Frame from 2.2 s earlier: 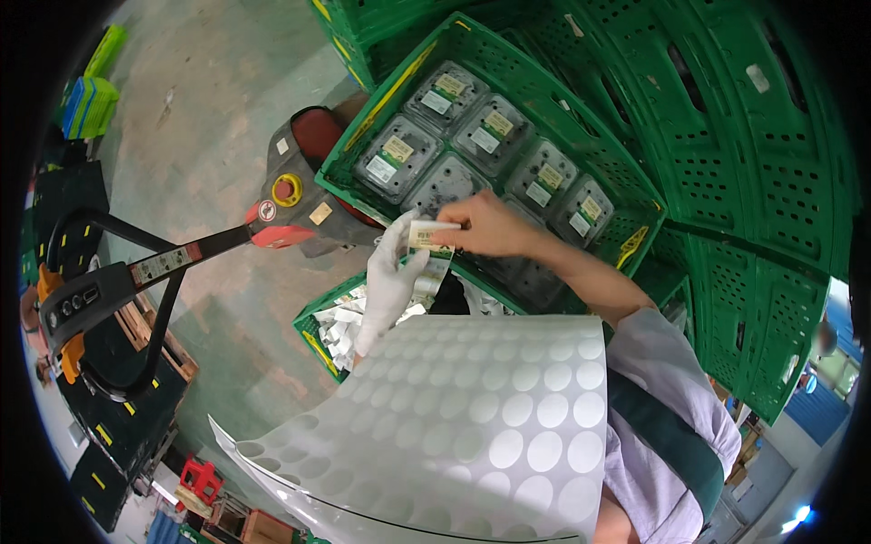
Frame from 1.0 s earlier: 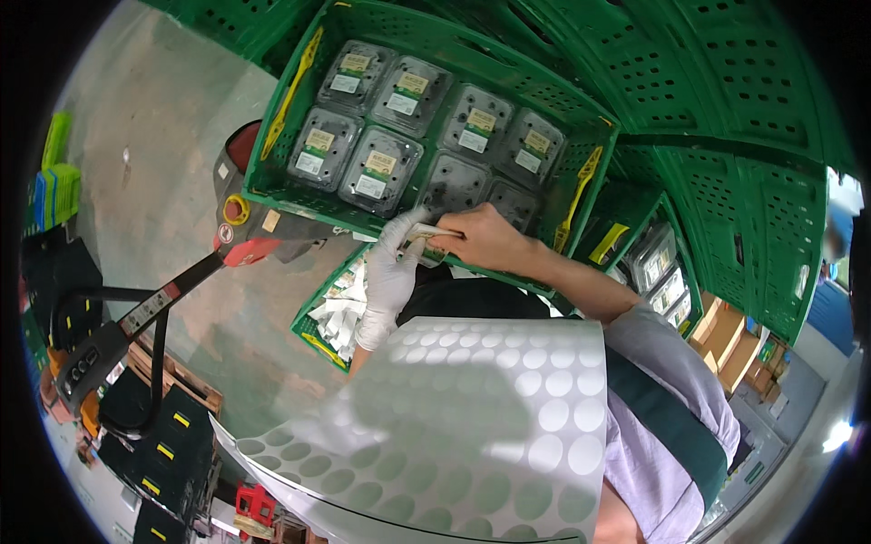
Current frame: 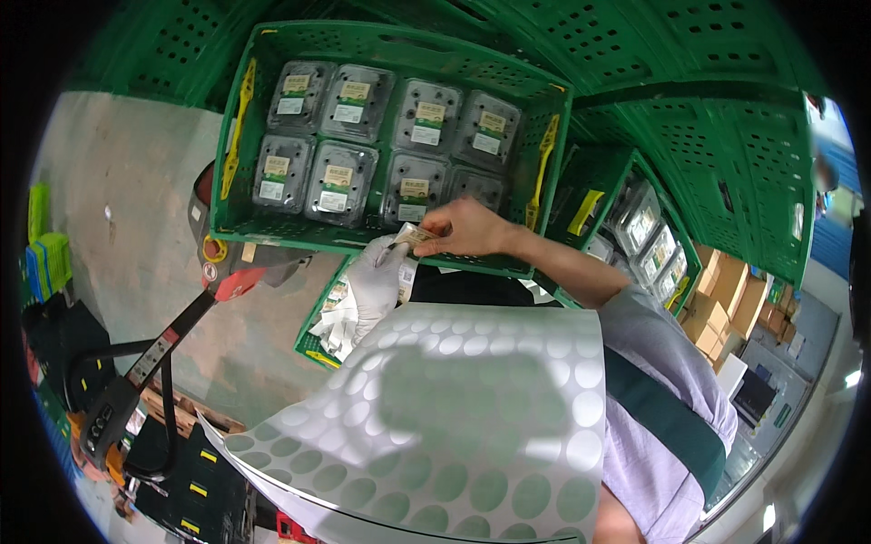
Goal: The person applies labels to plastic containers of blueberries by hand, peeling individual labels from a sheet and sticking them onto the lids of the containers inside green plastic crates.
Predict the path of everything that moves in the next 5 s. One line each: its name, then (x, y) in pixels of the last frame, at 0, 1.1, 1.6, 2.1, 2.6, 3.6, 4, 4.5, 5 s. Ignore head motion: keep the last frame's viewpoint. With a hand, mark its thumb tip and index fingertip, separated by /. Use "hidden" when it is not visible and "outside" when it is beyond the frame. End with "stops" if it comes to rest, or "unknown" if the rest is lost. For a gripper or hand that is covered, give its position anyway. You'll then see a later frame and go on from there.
white sheet of round stickers: (442, 415) (442, 415) (442, 415) (483, 367) (607, 219) (591, 254) (554, 254) (517, 249) (507, 245)
long strip of product labels: (407, 265) (439, 245) (461, 298) (471, 306) (481, 314) stops
green and white product label: (415, 237) (473, 208) stops
left hand: (404, 251)/(399, 241) (440, 261)/(440, 258) (585, 334)/(574, 326) (693, 387)/(720, 354) (711, 300)/(727, 253) (701, 285)/(700, 283) (665, 268)/(661, 266) (646, 264)/(640, 267) (635, 262)/(629, 263)
right hand: (420, 246)/(427, 232) (482, 247)/(492, 236) (603, 318)/(597, 273) (723, 413)/(730, 411) (733, 317)/(740, 304) (715, 313)/(713, 299) (694, 305)/(692, 301) (670, 251)/(670, 254) (660, 235)/(662, 234)

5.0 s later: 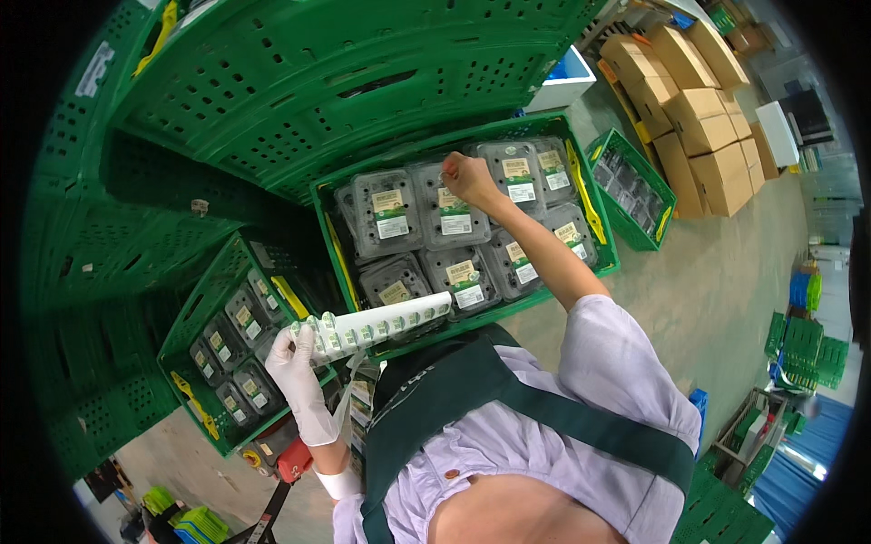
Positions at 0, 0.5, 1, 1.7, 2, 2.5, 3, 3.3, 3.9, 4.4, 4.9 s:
white sheet of round stickers: (374, 325) (376, 328) (376, 329) (387, 338) (399, 351) (385, 400) (365, 419) (329, 407) (318, 387) stops
left hand: (305, 327)/(309, 329) (296, 341)/(299, 342) (292, 351)/(296, 350) (285, 368)/(287, 369) (281, 400)/(280, 399) (246, 462)/(250, 462) (238, 459)/(245, 460) (232, 433)/(238, 432) (255, 399)/(259, 397) (262, 403)/(264, 399) (264, 410)/(268, 406)
right hand: (445, 176)/(449, 170) (468, 209)/(475, 201) (474, 194)/(478, 181) (404, 202)/(402, 195) (334, 248)/(333, 236) (283, 268)/(279, 269) (278, 285)/(280, 281) (298, 269)/(298, 263) (511, 154)/(509, 145) stops

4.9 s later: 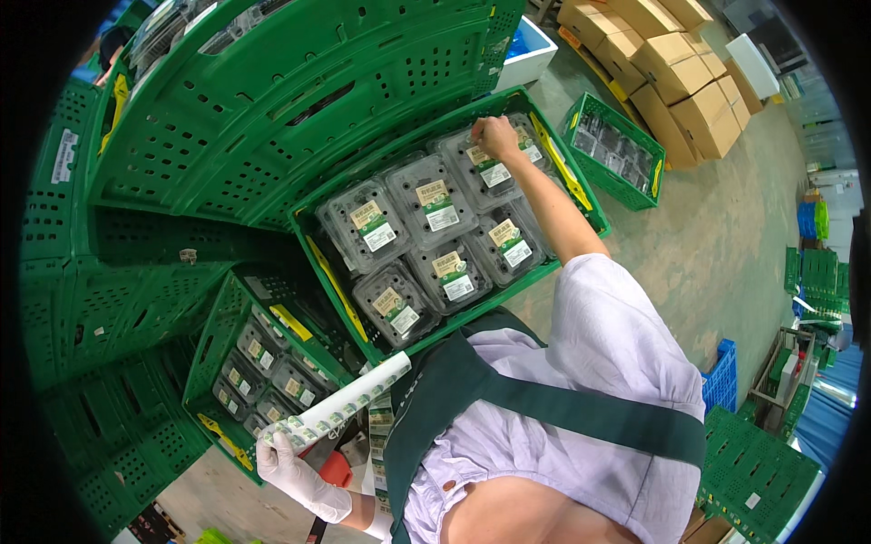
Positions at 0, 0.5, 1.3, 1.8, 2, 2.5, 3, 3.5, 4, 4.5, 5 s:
white sheet of round stickers: (340, 404) (340, 403) (342, 401) (359, 382) (349, 382) (298, 435) (282, 463) (292, 479) (283, 483) stops
left hand: (274, 434)/(278, 431) (275, 431)/(277, 428) (274, 430)/(279, 431) (291, 421)/(291, 413) (303, 408)/(302, 396) (281, 435)/(281, 434) (267, 469)/(274, 478) (274, 506)/(276, 498) (270, 508)/(275, 506) (270, 508)/(275, 507) (268, 508)/(271, 499)
right hand: (477, 139)/(473, 136) (476, 136)/(472, 134) (501, 146)/(505, 145) (491, 150)/(500, 135) (433, 169)/(433, 162) (268, 440)/(261, 430) (251, 378)/(257, 371) (276, 332)/(286, 324) (249, 364)/(249, 357) (255, 361)/(260, 352) (275, 328)/(276, 324)

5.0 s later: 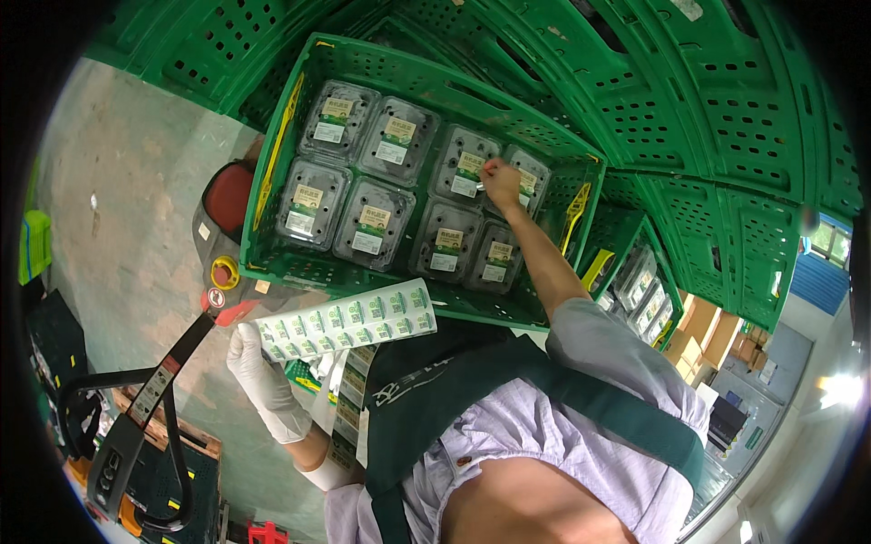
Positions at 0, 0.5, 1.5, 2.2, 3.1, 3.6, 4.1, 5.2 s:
white sheet of round stickers: (346, 321) (341, 324) (344, 298) (384, 292) (385, 357) (377, 350) (373, 348) (368, 354)
left hand: (240, 324)/(258, 312) (234, 338)/(251, 341) (245, 322)/(258, 325) (321, 319)/(305, 310) (328, 379)/(324, 376) (324, 361)/(319, 358) (329, 336)/(325, 332) (311, 359)/(307, 355)
right hand: (480, 172)/(485, 172) (468, 160)/(475, 157) (377, 271)/(360, 232) (445, 280)/(449, 259) (407, 401)/(410, 391) (521, 242)/(522, 244) (496, 253)/(507, 257) (406, 229)/(414, 221)

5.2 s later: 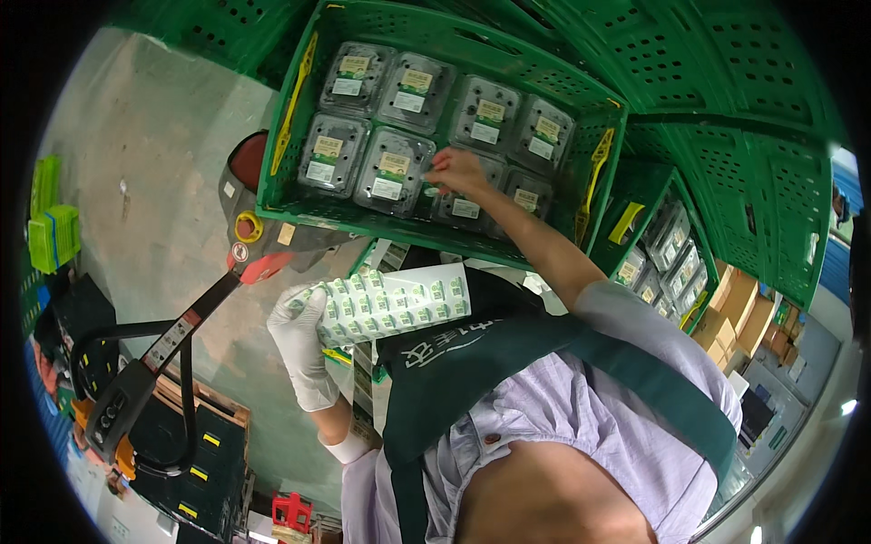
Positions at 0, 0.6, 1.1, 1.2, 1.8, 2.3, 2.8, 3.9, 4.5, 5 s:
white sheet of round stickers: (388, 303) (358, 304) (336, 302) (343, 295) (596, 433) (742, 392) stops
green crate of labelled containers: (656, 252) (656, 252) (656, 252) (656, 252) (656, 252) (656, 252) (635, 246) (727, 331) (768, 337) (775, 319)
left hand: (319, 293)/(315, 288) (291, 302)/(288, 300) (260, 297)/(258, 291) (255, 284)/(252, 277) (591, 501)/(627, 446) (730, 400)/(744, 354) (624, 196)/(603, 182) (764, 352)/(749, 355) (820, 388)/(808, 394) (812, 391)/(801, 395)
right hand: (426, 176)/(435, 170) (358, 162)/(366, 150) (347, 156)/(349, 145) (362, 162)/(373, 152) (587, 276)/(593, 275) (659, 354)/(659, 354) (681, 319)/(683, 321) (755, 366)/(754, 366) (799, 380)/(798, 378) (802, 362)/(800, 361)

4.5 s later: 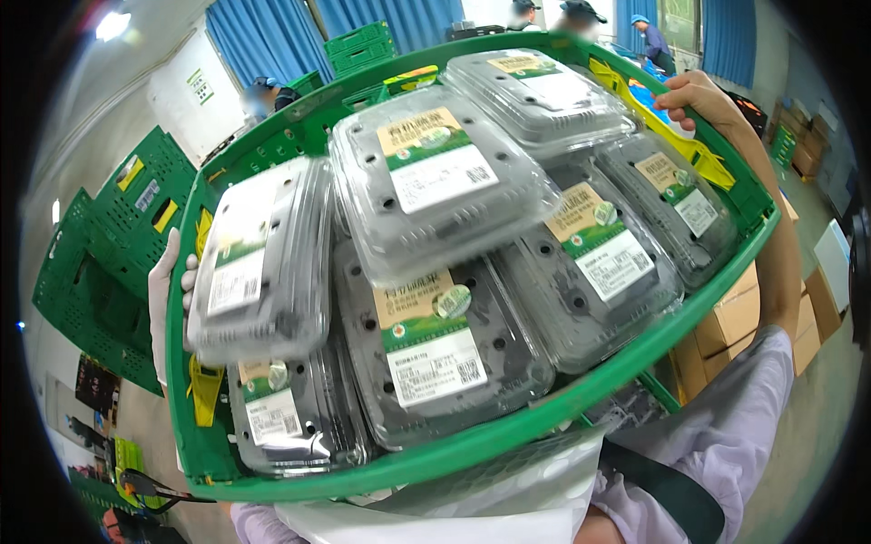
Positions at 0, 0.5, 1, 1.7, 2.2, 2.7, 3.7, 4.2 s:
green crate of labelled containers: (456, 272) (505, 237) (521, 166) (540, 164) (560, 177) (591, 185) (556, 170) (562, 180)
left hand: (185, 230)/(195, 263) (214, 228)/(228, 260) (267, 191)/(285, 216) (319, 220)/(327, 196) (461, 167)/(453, 169) (582, 207)/(587, 187) (548, 187)/(526, 169) (571, 191)/(555, 176)
right hand: (658, 100)/(659, 107) (644, 98)/(645, 106) (598, 70)/(598, 76) (635, 153)/(630, 141) (618, 89)/(617, 87) (625, 81)/(629, 91) (624, 99)/(622, 97) (630, 95)/(630, 93)

